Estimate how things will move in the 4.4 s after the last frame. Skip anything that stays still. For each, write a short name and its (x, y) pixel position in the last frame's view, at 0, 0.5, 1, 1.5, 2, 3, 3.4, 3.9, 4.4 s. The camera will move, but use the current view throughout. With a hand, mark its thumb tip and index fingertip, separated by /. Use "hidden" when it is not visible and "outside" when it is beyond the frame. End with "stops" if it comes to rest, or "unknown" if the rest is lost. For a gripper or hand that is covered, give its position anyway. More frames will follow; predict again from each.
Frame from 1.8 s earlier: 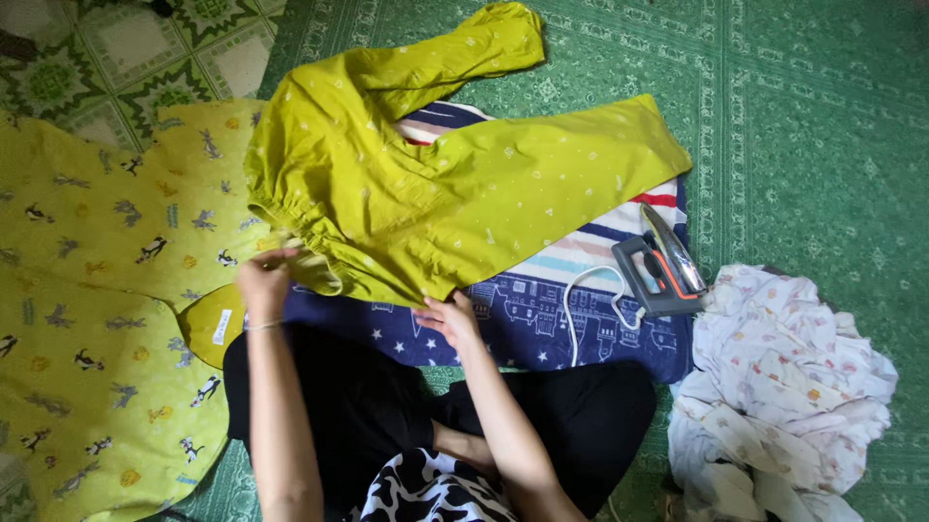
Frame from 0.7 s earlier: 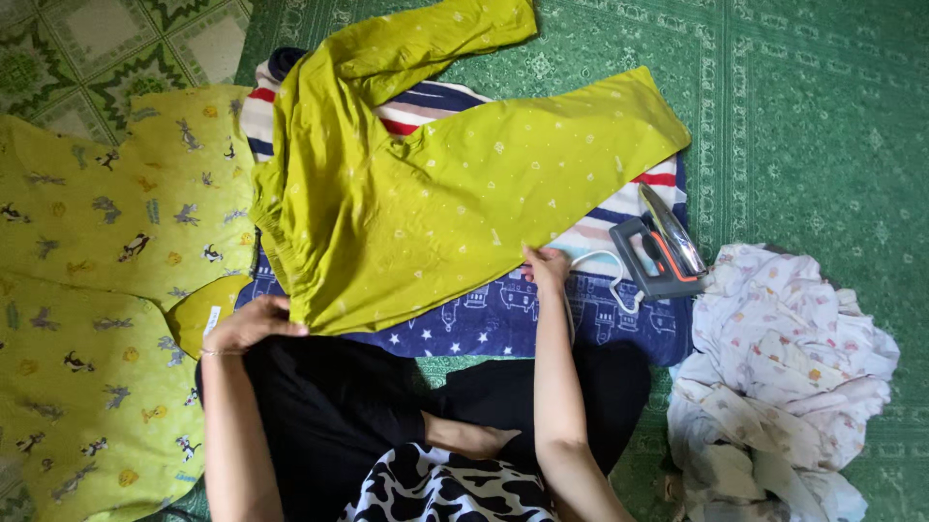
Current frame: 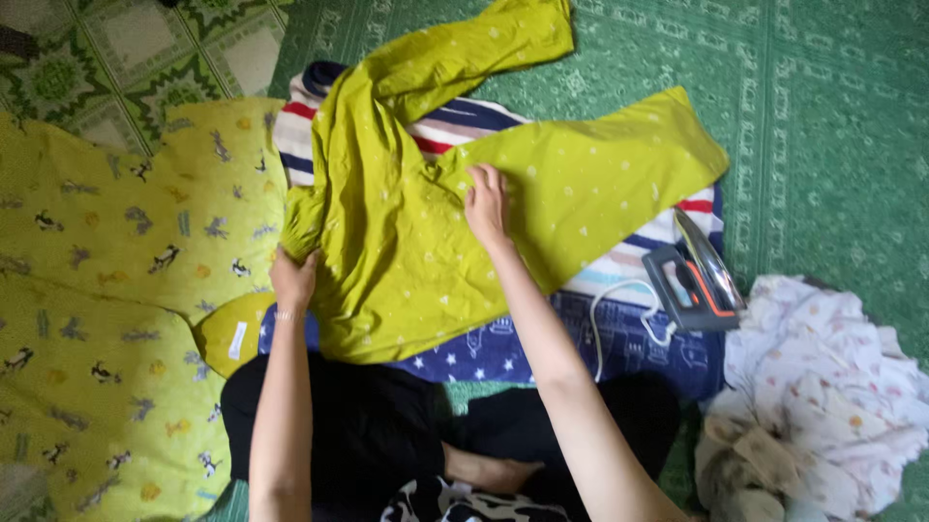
gray and orange electric iron: (695, 278) (695, 278) (695, 278) (695, 278) (695, 278) (695, 278) (698, 278) (705, 250) (534, 237)
left hand: (317, 253)/(285, 246) (269, 260)/(230, 253) (283, 260)/(234, 267) (323, 321)/(310, 302) (326, 322)/(272, 299) (450, 293)/(437, 262) (492, 323)/(501, 300) (455, 342)/(463, 323) (399, 301)/(391, 280)
right hand: (470, 191)/(471, 168) (452, 164)/(459, 162) (448, 169)/(465, 150) (384, 348)/(383, 348) (464, 314)/(479, 283) (630, 266)/(629, 253) (658, 287)/(675, 276) (727, 263)/(732, 247) (516, 241)/(535, 234)

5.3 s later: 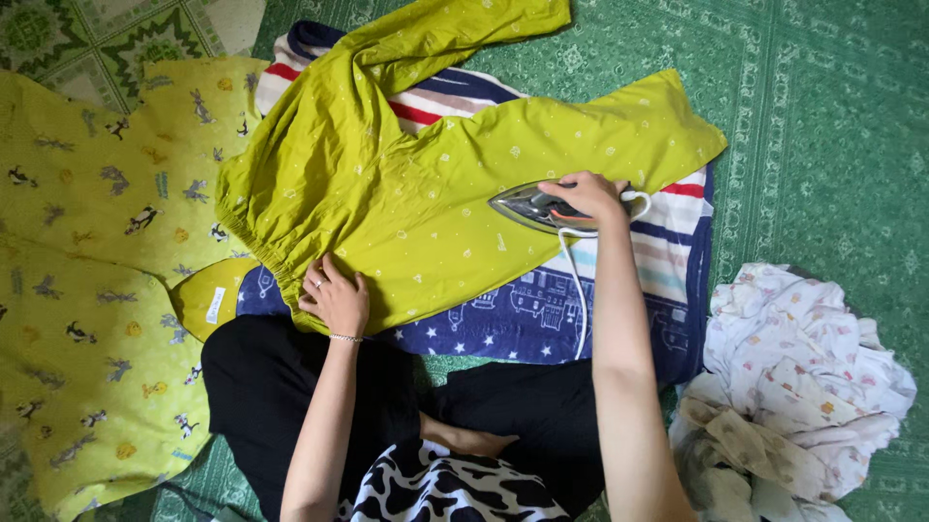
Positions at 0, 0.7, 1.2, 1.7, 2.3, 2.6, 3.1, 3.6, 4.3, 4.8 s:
gray and orange electric iron: (555, 207) (410, 241) (551, 204) (463, 213) (472, 201) (563, 194) (475, 181) (509, 179) (481, 162) (519, 171)
left hand: (359, 275)/(326, 254) (344, 276)/(332, 265) (401, 277)/(387, 247) (375, 244)/(362, 221) (394, 224)/(388, 205) (396, 217)/(372, 187) (389, 174)/(382, 151) (399, 147)/(395, 134) (389, 134)/(383, 120) (385, 140)/(400, 120)
right hand: (539, 191)/(558, 191) (376, 258)/(394, 238) (527, 199)/(546, 191) (429, 222)/(452, 202) (442, 205)/(463, 189) (533, 172)/(562, 163) (436, 190)/(460, 174) (483, 167)/(511, 163) (460, 137)/(491, 144) (510, 141)/(536, 159)

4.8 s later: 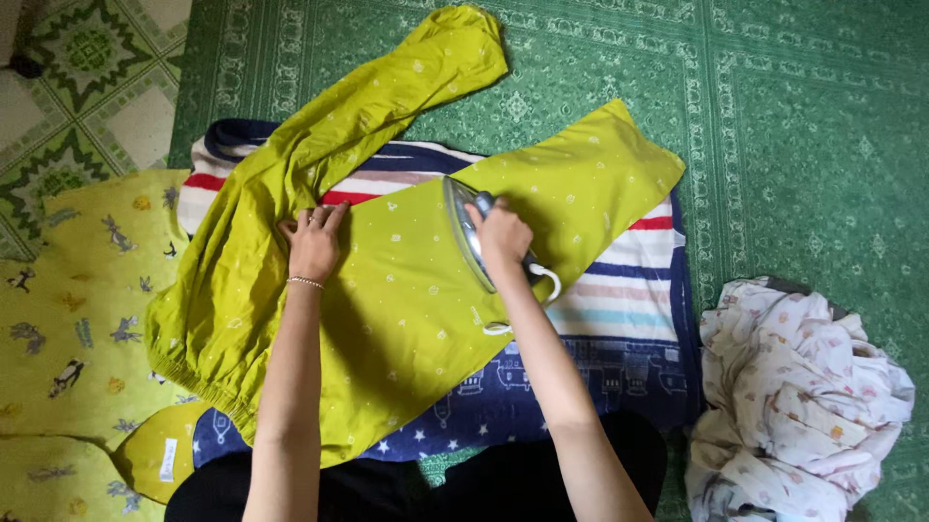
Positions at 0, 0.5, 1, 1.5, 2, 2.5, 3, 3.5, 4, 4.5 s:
gray and orange electric iron: (482, 235) (472, 222) (406, 235) (457, 237) (400, 241) (398, 260) (412, 231) (452, 226) (405, 232) (392, 236)
left hand: (331, 232)/(343, 206) (334, 224)/(331, 212) (310, 223)/(305, 210) (299, 234)/(315, 214) (306, 231)/(310, 213) (306, 231)/(309, 212) (303, 230)/(308, 208) (302, 232)/(307, 214) (302, 232)/(305, 210) (298, 232)/(301, 209)
right hand: (466, 208)/(497, 218) (457, 189)/(483, 203) (373, 217)/(405, 217) (437, 215)/(467, 218) (364, 225)/(399, 226) (364, 248)/(395, 246) (378, 220)/(411, 218) (428, 225)/(453, 207) (375, 232)/(400, 216) (353, 228)/(381, 219)

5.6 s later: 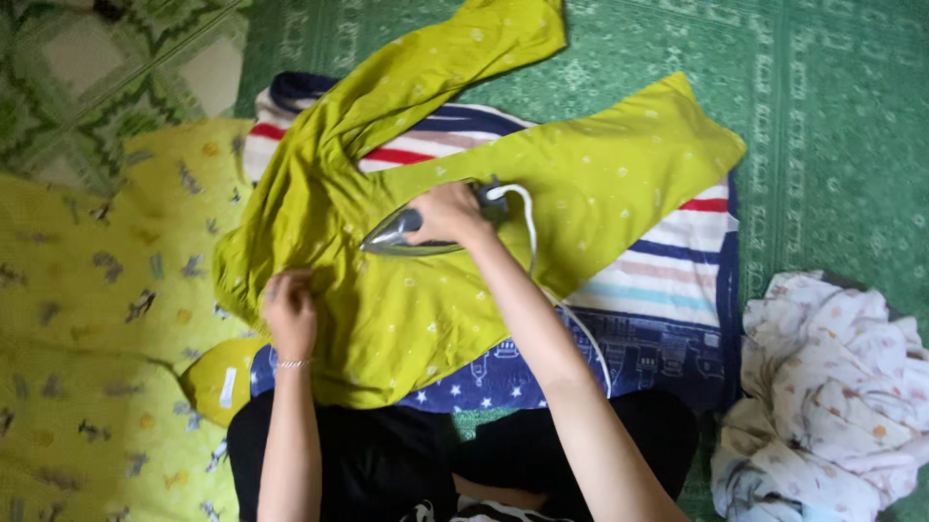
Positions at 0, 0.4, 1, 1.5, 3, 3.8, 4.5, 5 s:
lime-green patterned pants: (406, 215) (407, 210) (418, 200) (417, 204) (414, 205) (406, 205) (408, 195) (418, 202)
gray and orange electric iron: (433, 222) (424, 228) (461, 205) (387, 271) (422, 227) (454, 248) (425, 207) (455, 219)
left hand: (300, 288)/(303, 271) (282, 314)/(255, 328) (286, 316)/(276, 305) (284, 313)/(272, 303) (292, 315)/(277, 313) (287, 310)/(285, 304) (296, 306)/(285, 317) (294, 302)/(286, 319)
right hand: (408, 241)/(414, 218) (400, 249)/(410, 228) (428, 220)/(446, 187) (353, 301)/(356, 263) (382, 238)/(398, 219) (433, 255)/(449, 231) (402, 178)/(428, 150) (438, 200)/(465, 153)

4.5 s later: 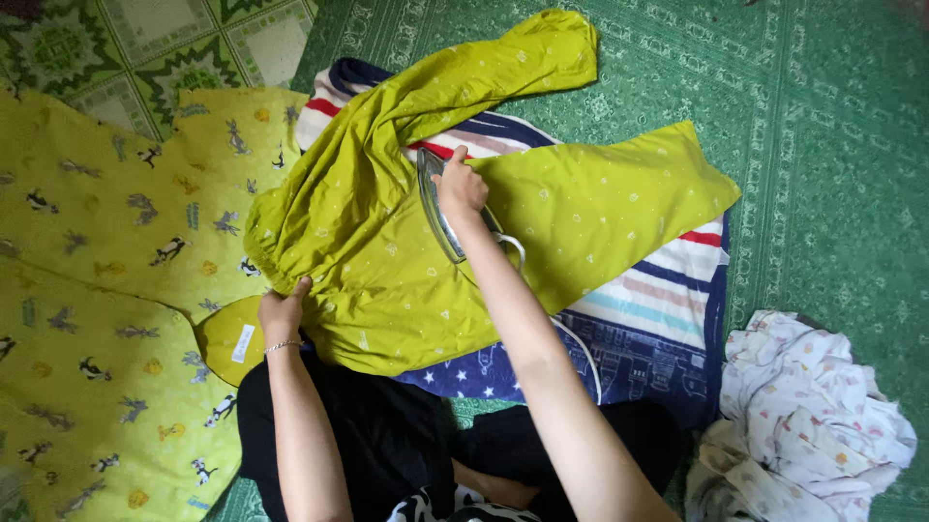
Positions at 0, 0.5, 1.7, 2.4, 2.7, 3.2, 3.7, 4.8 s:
gray and orange electric iron: (450, 206) (477, 222) (501, 233) (409, 284) (438, 272) (492, 261) (400, 273) (383, 267)
left hand: (307, 281)/(291, 292) (304, 278)/(291, 294) (310, 284)/(298, 273) (295, 285)/(277, 274) (290, 295)/(274, 279) (283, 291)/(267, 274) stops
right hand: (434, 176)/(463, 155) (465, 202)/(497, 163) (494, 206)/(525, 181) (376, 292)/(384, 263) (398, 279)/(408, 248) (458, 255)/(486, 243) (360, 281)/(380, 264) (343, 277)/(361, 260)

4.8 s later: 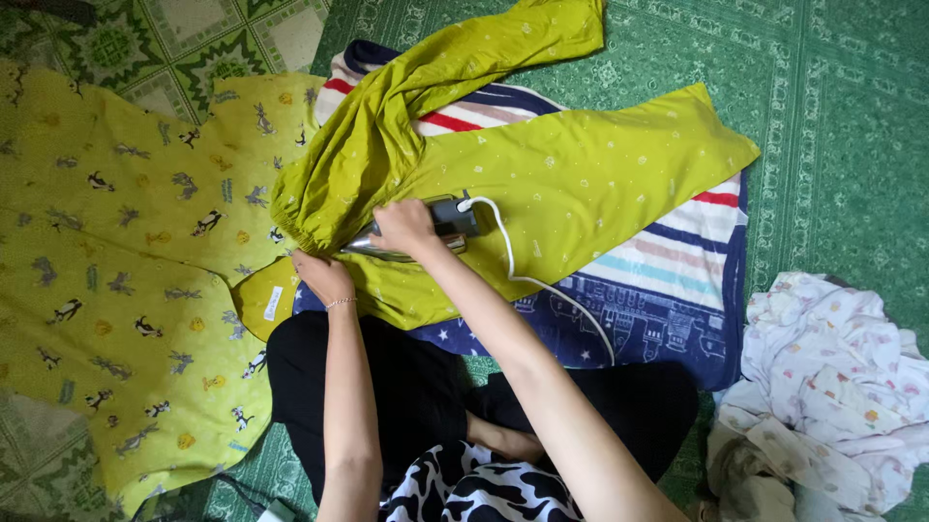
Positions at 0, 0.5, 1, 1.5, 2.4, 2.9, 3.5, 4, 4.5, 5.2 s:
gray and orange electric iron: (409, 229) (488, 214) (541, 223) (436, 260) (547, 255) (443, 267) (572, 254) (477, 266) (419, 260) (580, 247)
left hand: (324, 257)/(306, 246) (325, 259)/(310, 249) (346, 276)/(328, 283) (341, 294)/(333, 277) (340, 283)/(331, 272) (336, 275)/(327, 270) (337, 279)/(322, 270) (337, 269)/(323, 268) (330, 262)/(319, 275) (326, 265)/(315, 276)
right hand: (373, 239)/(389, 223) (454, 204)/(473, 193) (513, 213)/(532, 196) (405, 274)/(418, 251) (515, 254)/(533, 235) (413, 279)/(427, 261) (539, 248)/(557, 230) (444, 277)/(461, 262) (381, 267)/(398, 248) (555, 224)/(579, 214)

